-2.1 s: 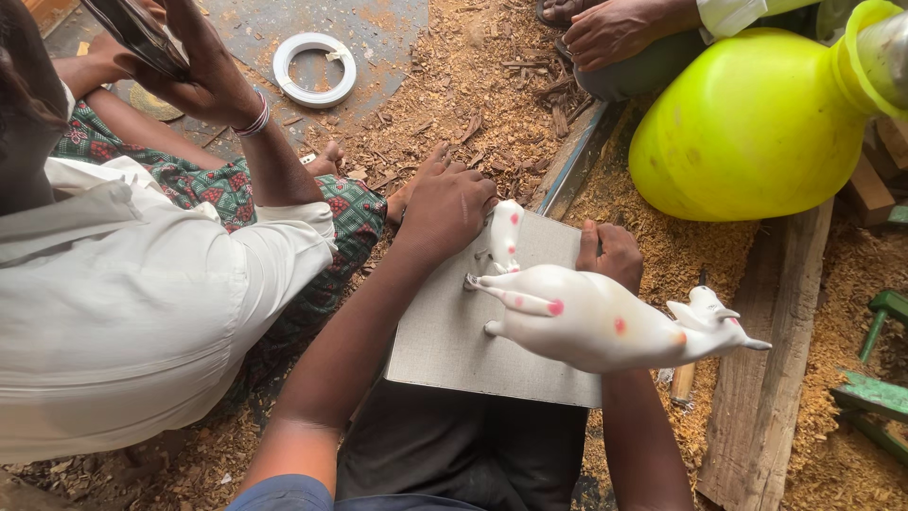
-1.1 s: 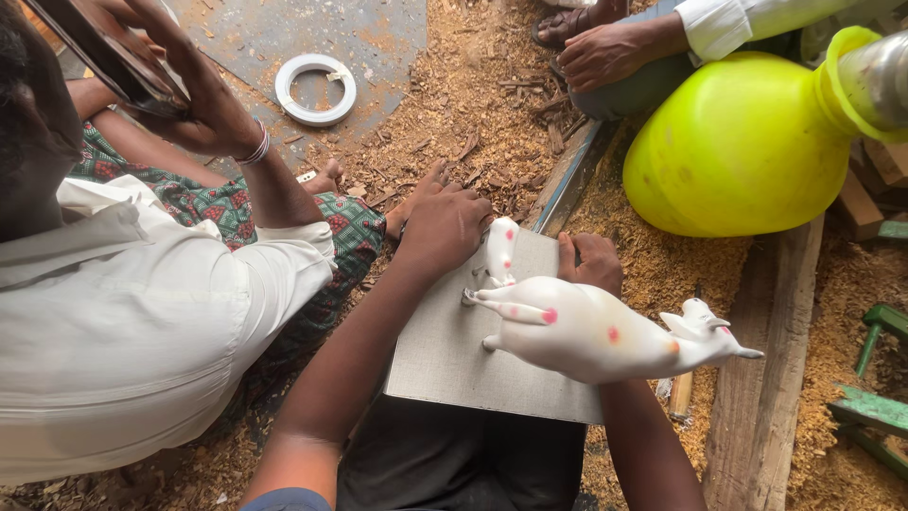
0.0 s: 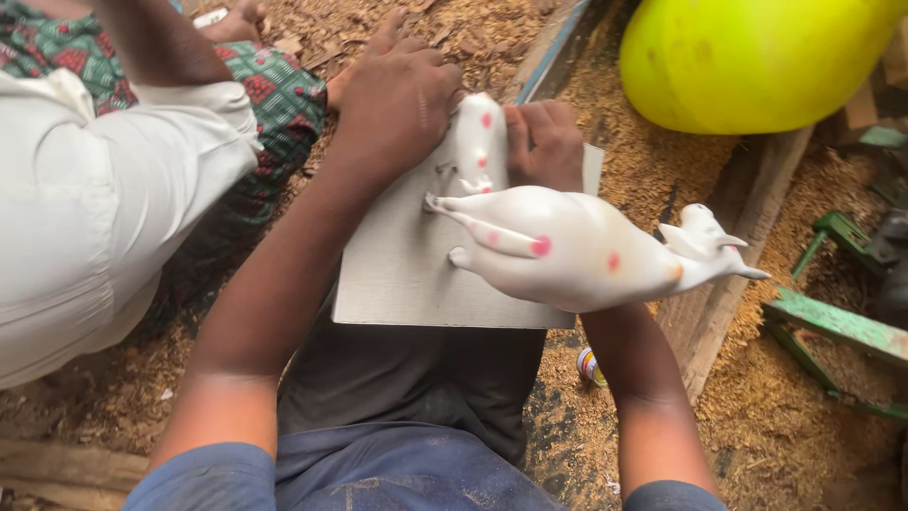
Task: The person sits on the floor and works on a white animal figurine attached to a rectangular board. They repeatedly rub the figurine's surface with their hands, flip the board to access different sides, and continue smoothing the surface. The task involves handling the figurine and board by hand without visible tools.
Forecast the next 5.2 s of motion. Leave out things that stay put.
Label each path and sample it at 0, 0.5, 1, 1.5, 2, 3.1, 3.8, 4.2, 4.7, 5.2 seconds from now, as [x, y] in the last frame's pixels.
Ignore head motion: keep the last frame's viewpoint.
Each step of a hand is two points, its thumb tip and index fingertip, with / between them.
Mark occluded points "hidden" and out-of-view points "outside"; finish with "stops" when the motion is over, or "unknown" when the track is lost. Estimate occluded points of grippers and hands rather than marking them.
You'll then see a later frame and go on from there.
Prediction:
grey board with white cow and calf figurines: [499, 234] [498, 232] [498, 233] [498, 231] [493, 223] [499, 227] [498, 225] [496, 224] [494, 224] [485, 215]
left hand: [456, 94]/[444, 93] [451, 93]/[443, 91] [447, 89]/[445, 91] [459, 90]/[444, 89] [453, 91]/[442, 89] [452, 137]/[491, 80] [456, 135]/[441, 129] [468, 130]/[460, 121] [472, 126]/[461, 120] [473, 122]/[456, 121]
right hand: [508, 110]/[510, 116] [499, 103]/[503, 107] [480, 108]/[483, 100] [461, 103]/[471, 97] [457, 100]/[467, 94] [470, 109]/[478, 93] [464, 112]/[475, 90] [464, 109]/[475, 91] [465, 106]/[475, 88] [582, 95]/[574, 75]

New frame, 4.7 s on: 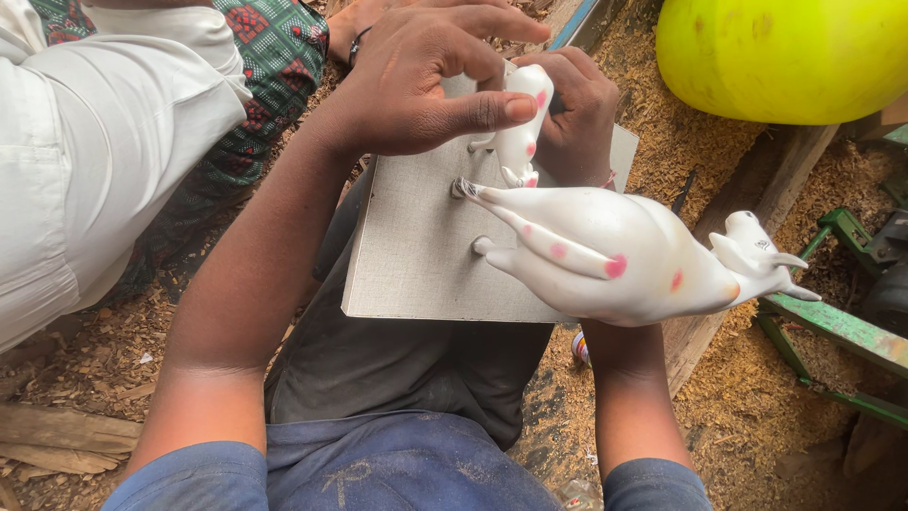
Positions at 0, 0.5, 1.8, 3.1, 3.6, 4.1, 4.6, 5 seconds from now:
grey board with white cow and calf figurines: [524, 227] [521, 222] [569, 229] [572, 234] [573, 234] [571, 233] [563, 236] [548, 231]
left hand: [521, 119]/[502, 103] [524, 115]/[498, 105] [556, 113]/[508, 104] [558, 117]/[509, 105] [555, 120]/[513, 105] [553, 118]/[514, 104] [525, 20]/[509, 10] [513, 57]/[511, 35]
right hand: [505, 85]/[518, 64] [637, 85]/[632, 60] [667, 394]/[624, 341] [650, 386]/[595, 337] [634, 379]/[574, 322] [629, 379]/[579, 315] [513, 335]/[506, 325] [499, 321]/[491, 314]

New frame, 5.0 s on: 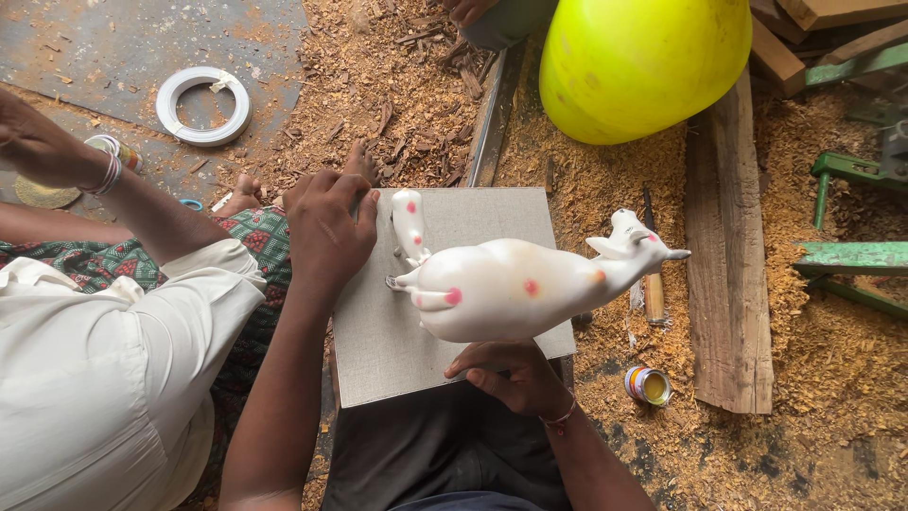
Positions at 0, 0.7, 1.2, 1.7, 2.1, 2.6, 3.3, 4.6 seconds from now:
left hand: [375, 199]/[368, 188] [385, 199]/[374, 182] [386, 202]/[376, 178] [387, 200]/[383, 183] [386, 197]/[385, 185] [383, 192]/[378, 183] [384, 195]/[387, 189] [384, 200]/[389, 183]
right hand: [466, 377]/[458, 375] [465, 368]/[456, 364] [465, 369]/[455, 365] [465, 369]/[455, 364] [464, 367]/[455, 363] [464, 367]/[455, 363] [463, 367]/[455, 363] [496, 197]/[499, 192]

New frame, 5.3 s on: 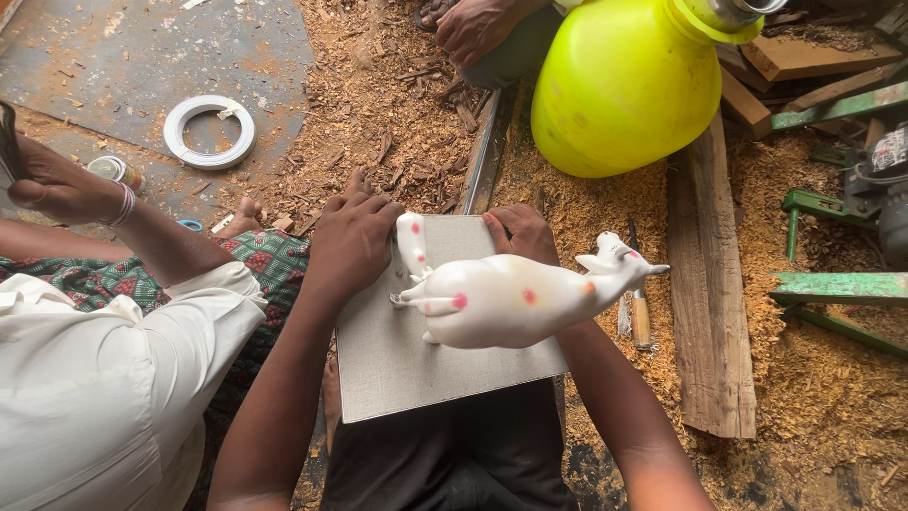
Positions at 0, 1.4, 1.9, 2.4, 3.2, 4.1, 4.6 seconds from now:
left hand: [385, 228]/[399, 209] [389, 224]/[411, 213] [389, 223]/[411, 213] [390, 223]/[410, 215] [388, 223]/[408, 215] [376, 219]/[375, 214] [374, 221]/[374, 215]
right hand: [486, 218]/[489, 216] [431, 231]/[429, 216] [428, 231]/[426, 215] [439, 226]/[445, 214] [464, 220]/[472, 218] [481, 219]/[488, 216] [484, 217]/[490, 216]

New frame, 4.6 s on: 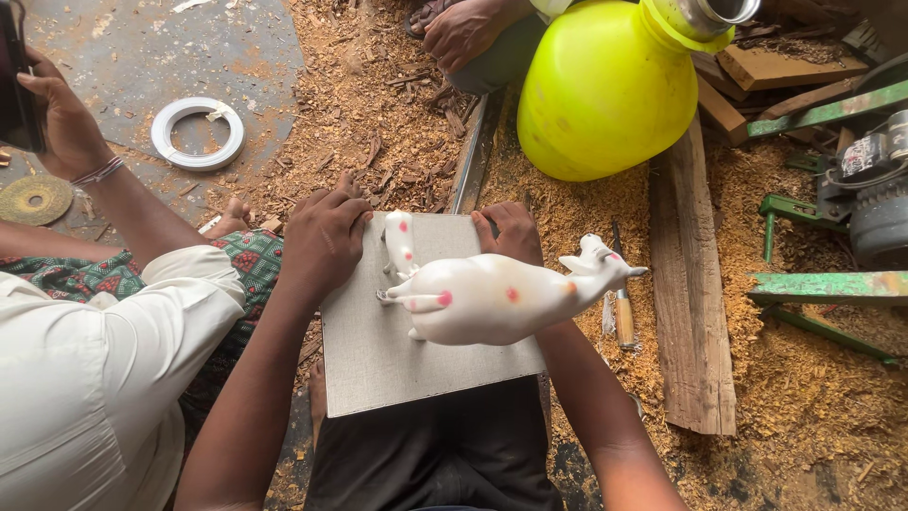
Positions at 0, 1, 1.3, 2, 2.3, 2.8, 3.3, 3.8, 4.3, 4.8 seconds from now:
right hand: [476, 215]/[482, 216] [475, 216]/[481, 216] [474, 217]/[480, 217] [464, 223]/[465, 212] [465, 222]/[465, 214] [466, 221]/[466, 214] [465, 222]/[466, 213] [463, 222]/[463, 214] [455, 223]/[459, 215] [432, 218]/[433, 213]

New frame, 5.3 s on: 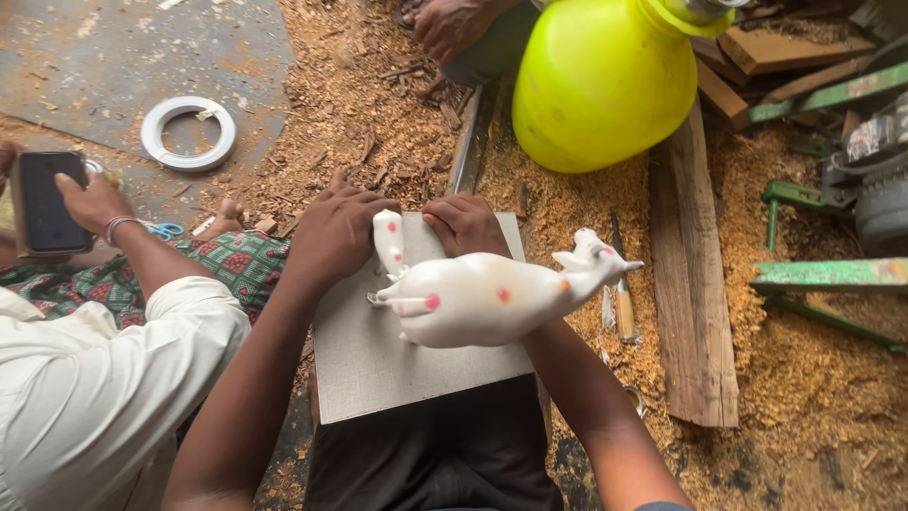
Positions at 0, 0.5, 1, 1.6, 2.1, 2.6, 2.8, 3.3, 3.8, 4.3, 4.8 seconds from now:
grey board with white cow and calf figurines: [440, 308] [453, 307] [453, 309] [446, 291] [446, 291] [446, 291] [446, 291] [446, 291] [446, 291] [446, 291] [414, 251]
left hand: [380, 216]/[397, 208] [365, 211]/[361, 207] [381, 364]/[384, 315] [385, 420]/[404, 355] outside/[37, 62] outside outside outside/[20, 31] [277, 344]/[324, 314] [266, 205]/[231, 178] [338, 199]/[296, 172]
right hand: [425, 219]/[426, 210] [464, 208]/[471, 208] [488, 222]/[491, 206] [720, 300]/[750, 298] [205, 177]/[192, 170] [76, 121]/[37, 103] [123, 111]/[70, 87] [193, 127]/[158, 118] [441, 195]/[428, 190] [533, 167]/[525, 163] [449, 189]/[456, 176]

